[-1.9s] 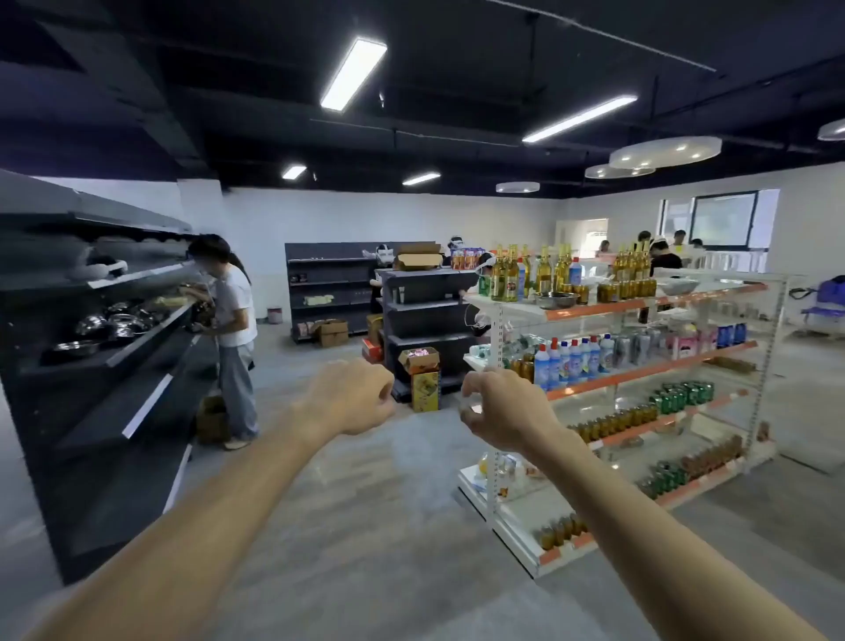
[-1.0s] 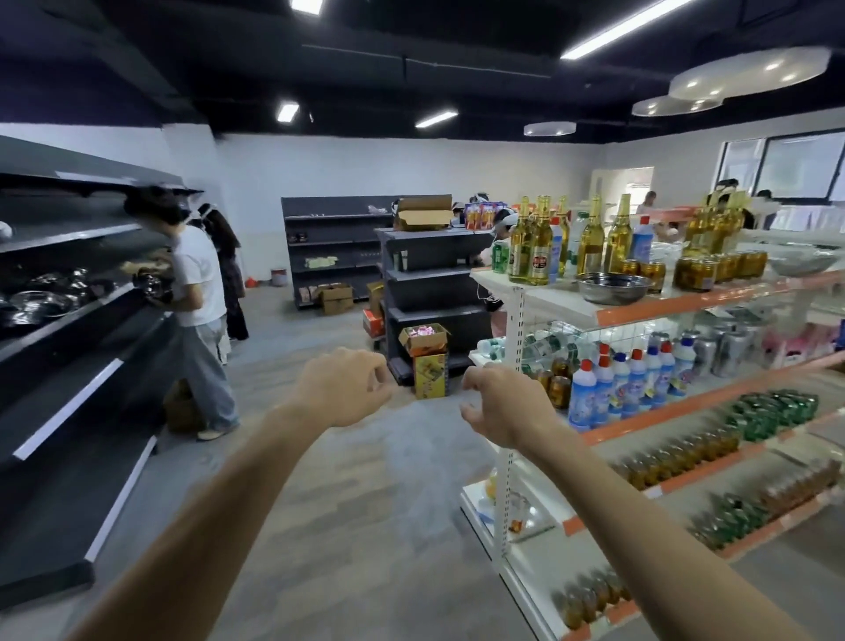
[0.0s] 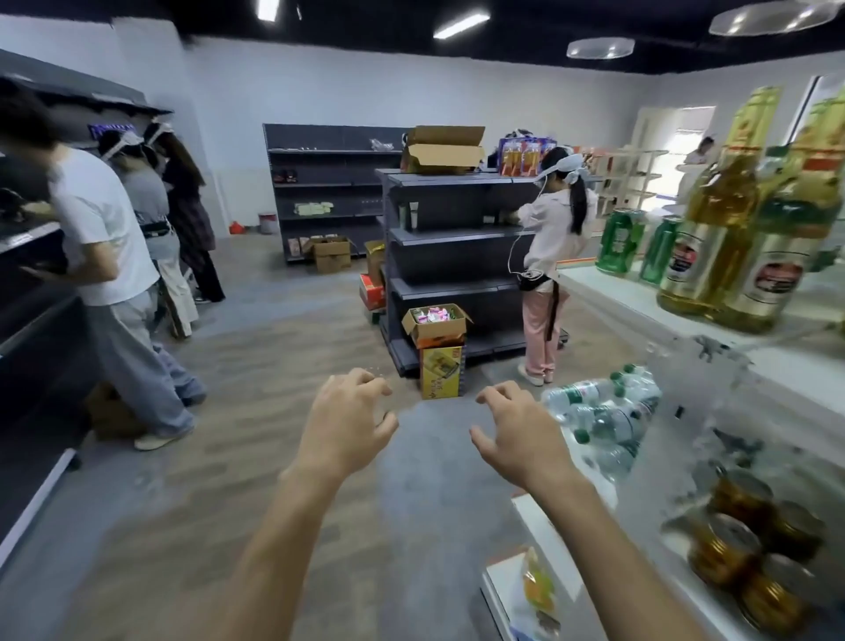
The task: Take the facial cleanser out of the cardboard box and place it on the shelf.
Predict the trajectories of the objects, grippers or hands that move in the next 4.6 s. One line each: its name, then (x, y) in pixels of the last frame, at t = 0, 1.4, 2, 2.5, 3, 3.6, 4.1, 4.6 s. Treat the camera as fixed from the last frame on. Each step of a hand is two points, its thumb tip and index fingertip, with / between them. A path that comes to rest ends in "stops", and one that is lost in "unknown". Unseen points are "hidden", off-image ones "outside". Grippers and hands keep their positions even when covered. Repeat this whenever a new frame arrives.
left hand: (394, 407)/(391, 390) (418, 252)/(417, 252) (417, 244)/(417, 244) (418, 249)/(418, 247) (422, 251)/(420, 249) (421, 267)/(419, 267) (419, 285)/(418, 285) (426, 305)/(424, 307)
right hand: (469, 423)/(480, 403) (438, 253)/(442, 251) (434, 246)/(436, 246) (430, 250)/(432, 250) (432, 253)/(432, 252) (437, 272)/(434, 269) (434, 288)/(430, 286) (445, 306)/(443, 306)

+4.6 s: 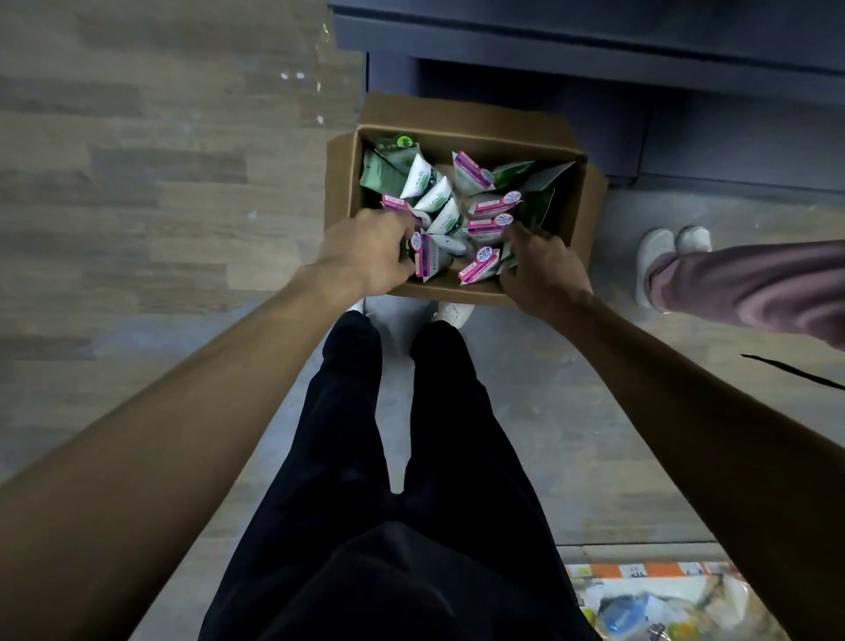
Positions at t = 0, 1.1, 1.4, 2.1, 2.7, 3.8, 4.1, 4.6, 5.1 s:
white facial cleanser tube with pink and blue label: (426, 256) (443, 252) (448, 251) (465, 198) hidden hidden hidden hidden hidden
white facial cleanser tube with pink and blue label: (481, 266) (473, 273) (490, 263) (552, 207) (629, 16) hidden hidden hidden hidden
left hand: (407, 261)/(408, 239) (442, 259)/(430, 245) (433, 255)/(432, 235) (432, 207)/(431, 184) outside unknown
right hand: (508, 266)/(505, 239) (486, 262)/(477, 255) (491, 259)/(495, 246) (561, 191)/(568, 170) outside unknown

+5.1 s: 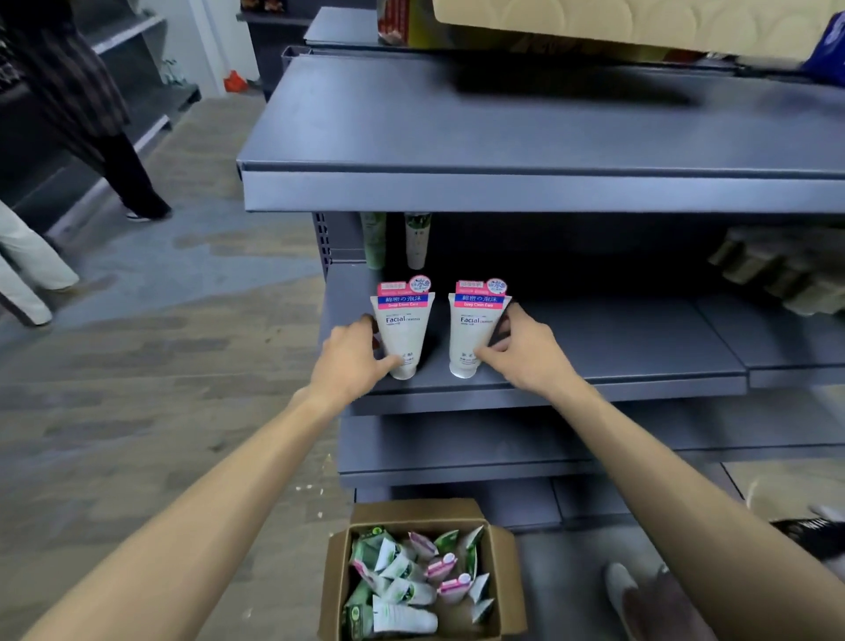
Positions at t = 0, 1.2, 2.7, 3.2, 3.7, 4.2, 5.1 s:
white facial cleanser tube with pink and blue label: (403, 329) (459, 239) (463, 192) stops
white facial cleanser tube with pink and blue label: (474, 329) (513, 282) (495, 263) (468, 239) (467, 239) (467, 240) (468, 247)
left hand: (401, 358)/(379, 339) (467, 281)/(446, 272) (451, 284)/(436, 272) (436, 295)/(426, 293) (434, 294)/(425, 295) (430, 295)/(424, 298) (451, 332)/(439, 321)
right hand: (477, 351)/(491, 325) (495, 315)/(515, 305) (484, 297)/(501, 285) (459, 271)/(476, 255) (458, 270)/(476, 253) (458, 270)/(477, 252) (476, 312)/(480, 286)

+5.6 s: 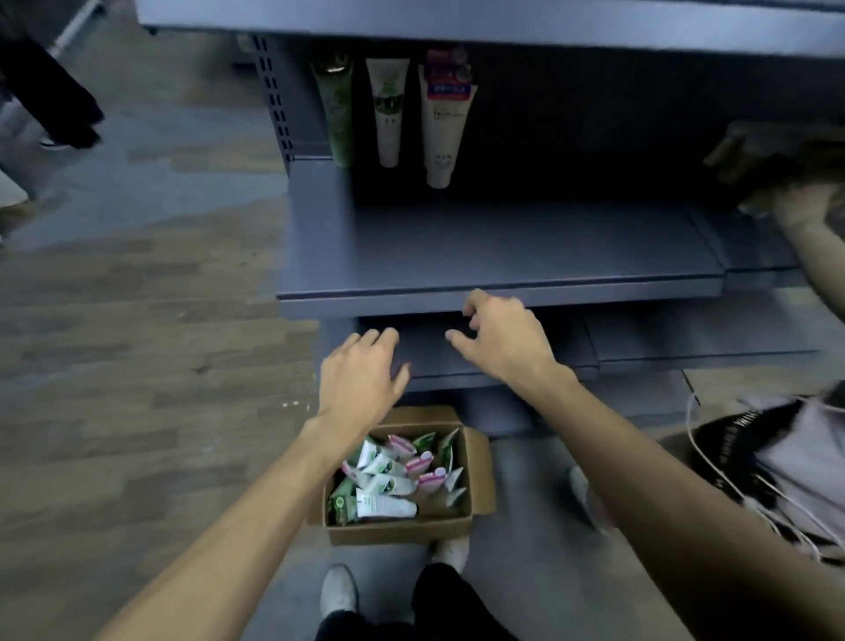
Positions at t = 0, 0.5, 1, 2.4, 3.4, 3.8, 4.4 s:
white facial cleanser tube with green cow label: (389, 485) (389, 485) (389, 485) (389, 485) (397, 491) (372, 490) (395, 495)
left hand: (406, 365)/(390, 349) (347, 464)/(339, 438) (336, 502)/(328, 480) (380, 502)/(370, 486) (381, 490)/(380, 485) (389, 496)/(387, 492) (380, 499)/(381, 496)
right hand: (446, 327)/(466, 309) (401, 451)/(426, 427) (416, 497)/(431, 477) (433, 505)/(435, 487) (401, 468)/(394, 458) (386, 461)/(372, 449) (386, 452)/(386, 449)

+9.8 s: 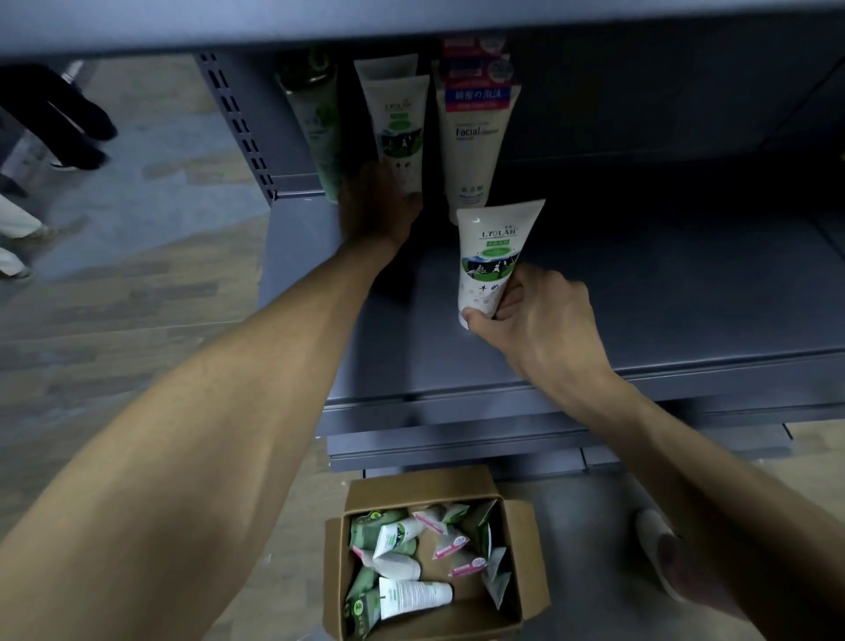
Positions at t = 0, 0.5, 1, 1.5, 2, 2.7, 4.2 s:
white facial cleanser tube with green cow label: (399, 135) (395, 135) (380, 112) stops
white facial cleanser tube with green cow label: (490, 263) (487, 262) (469, 246) (416, 196) (397, 174) (398, 169) (400, 177)
left hand: (417, 192)/(383, 174) (416, 195)/(379, 174) (398, 240)/(364, 216) (363, 255)/(335, 226) (351, 265)/(330, 242) (352, 270)/(334, 252) (354, 469)/(353, 434)
right hand: (462, 305)/(492, 298) (459, 305)/(489, 299) (448, 293)/(474, 286) (404, 249)/(435, 232) (388, 231)/(431, 200) (390, 221)/(427, 189) (515, 440)/(528, 387)

